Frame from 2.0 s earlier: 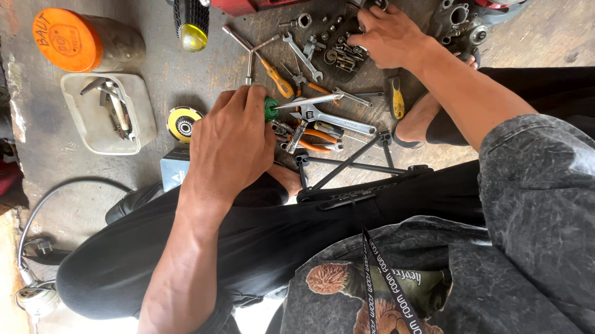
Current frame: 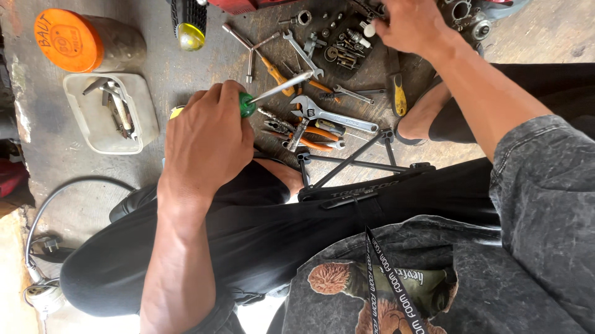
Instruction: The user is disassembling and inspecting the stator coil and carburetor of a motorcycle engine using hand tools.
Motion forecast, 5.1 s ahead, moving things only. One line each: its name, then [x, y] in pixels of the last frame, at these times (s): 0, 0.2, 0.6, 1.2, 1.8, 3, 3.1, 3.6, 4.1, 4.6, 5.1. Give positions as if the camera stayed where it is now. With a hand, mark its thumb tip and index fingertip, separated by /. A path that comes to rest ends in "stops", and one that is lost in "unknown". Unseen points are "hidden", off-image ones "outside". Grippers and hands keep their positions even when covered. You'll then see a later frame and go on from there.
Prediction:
green and black handled screwdriver: [248, 103] [237, 100] [230, 101] [239, 100] [245, 103] [271, 69] [269, 75] [254, 101] [279, 100] [284, 119] [271, 110]
stator plate with copper coils and wires: hidden hidden hidden hidden outside outside [365, 8] [353, 56] [362, 71] [361, 104] [349, 88]
left hand: [239, 120]/[235, 102] [228, 120]/[221, 105] [221, 119]/[213, 106] [233, 119]/[223, 105] [244, 122]/[233, 103] [305, 51]/[298, 10] [305, 54]/[304, 10] [286, 76]/[294, 43] [308, 82]/[318, 57] [316, 106]/[321, 86] [300, 97]/[304, 72]
right hand: [371, 24]/[368, 3] [357, 30]/[354, 10] [360, 30]/[357, 12] [371, 15]/outside outside [383, 28]/outside [379, 40]/[387, 1] outside outside outside outside

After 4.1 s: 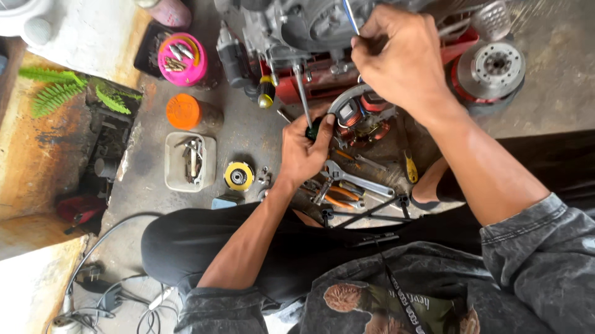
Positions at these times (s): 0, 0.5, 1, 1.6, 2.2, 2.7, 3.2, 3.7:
green and black handled screwdriver: [311, 132] [314, 144] [306, 138] [288, 130] [269, 137] [277, 141] [290, 140] [275, 143]
stator plate with copper coils and wires: [361, 115] [362, 135] [354, 126] [341, 116] [326, 133] [331, 136] [345, 142] [334, 134]
left hand: [330, 121]/[336, 110] [334, 135]/[338, 127] [324, 129]/[328, 119] [308, 117]/[312, 105] [293, 127]/[297, 118] [302, 128]/[307, 120] [315, 134]/[320, 124] [300, 129]/[308, 120]
right hand: [355, 41]/[361, 48] [364, 72]/[349, 54] [327, 39]/[357, 19] [351, 51]/[361, 59] [369, 84]/[374, 87] [368, 71]/[387, 85] [388, 114]/[373, 116] [389, 102]/[387, 128]

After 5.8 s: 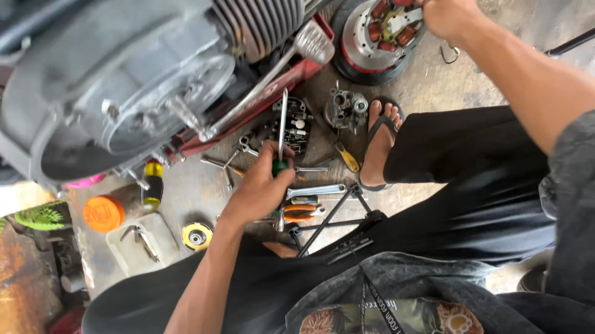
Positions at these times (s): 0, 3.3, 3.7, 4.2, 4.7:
green and black handled screwdriver: [280, 165] [302, 218] [290, 230] [285, 231] [283, 230]
left hand: [290, 174]/[291, 155] [306, 224]/[302, 205] [284, 247]/[285, 238] [275, 253]/[278, 232] [276, 256]/[277, 236]
right hand: outside/[421, 2] [347, 84]/[348, 88] [313, 168]/[310, 168] [296, 135]/[301, 136] [303, 128]/[307, 134]

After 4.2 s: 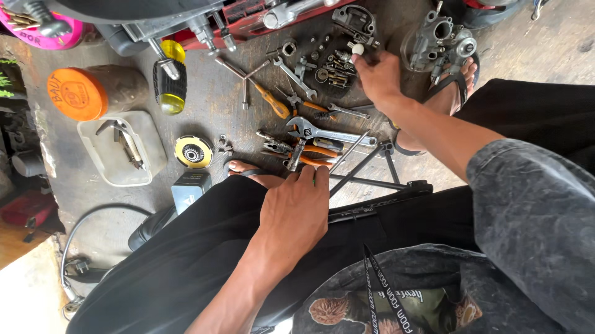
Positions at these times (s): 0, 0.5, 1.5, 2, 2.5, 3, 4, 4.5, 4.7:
green and black handled screwdriver: [326, 176] [323, 174] [325, 174] [324, 175] [323, 175] [323, 174] [319, 171] [341, 149] [343, 139]
left hand: [308, 199]/[318, 176] [306, 201]/[315, 179] [308, 201]/[316, 179] [307, 200]/[316, 179] [305, 199]/[314, 180] [306, 200]/[315, 176] [303, 197]/[308, 173] [353, 165]/[334, 144] [353, 149]/[342, 132]
right hand: [353, 58]/[356, 61] [362, 50]/[363, 62] [360, 66]/[364, 61] [359, 65]/[363, 62] [361, 67]/[364, 62] [333, 93]/[330, 80] [334, 115]/[326, 105] [339, 185]/[339, 148] [340, 174]/[343, 144]

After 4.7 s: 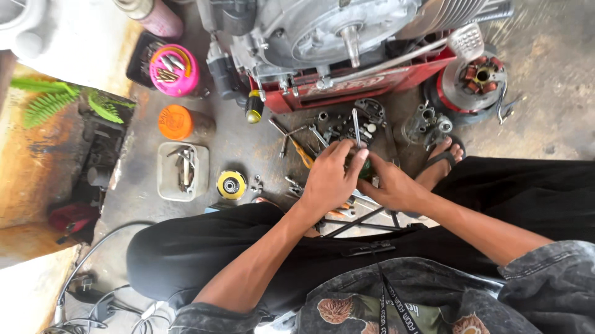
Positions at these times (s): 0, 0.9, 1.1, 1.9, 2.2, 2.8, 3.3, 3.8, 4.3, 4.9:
green and black handled screwdriver: [361, 156] [361, 171] [357, 167] [310, 119] [305, 118] [307, 114] [308, 111] [310, 108] [305, 110] [304, 108]
left hand: [367, 153]/[361, 146] [319, 130]/[335, 139] [311, 118]/[331, 122] [300, 77]/[298, 52] [293, 77]/[294, 56] [296, 69]/[295, 41] [297, 66]/[295, 38] [292, 63]/[295, 34] [291, 62]/[296, 34] [237, 63]/[242, 58]
right hand: [356, 187]/[360, 168] [360, 182]/[354, 177] [363, 177]/[351, 173] [318, 123]/[304, 146] [313, 123]/[301, 144] [316, 118]/[305, 143] [316, 114]/[305, 140] [325, 111]/[298, 135] [319, 111]/[292, 137] [322, 108]/[290, 135]

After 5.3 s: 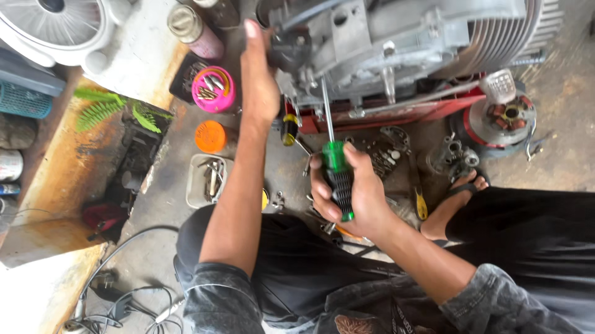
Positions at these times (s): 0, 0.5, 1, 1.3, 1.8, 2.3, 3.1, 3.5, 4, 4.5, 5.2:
left hand: [245, 27]/[279, 23] [271, 10]/[306, 35] [268, 25]/[307, 41] [270, 23]/[305, 40] [272, 25]/[302, 42] [278, 22]/[309, 31] [307, 19]/[317, 34] [316, 29]/[318, 37] [316, 29]/[317, 36] [314, 25]/[316, 39] [317, 26]/[313, 41]
right hand: [345, 145]/[314, 169] [347, 145]/[326, 178] [344, 146]/[320, 182] [332, 147]/[322, 178] [326, 155]/[325, 170] [326, 150]/[325, 156] [336, 125]/[320, 141] [326, 130]/[318, 135] [333, 128]/[324, 138] [330, 127]/[319, 125] [329, 115]/[319, 128]

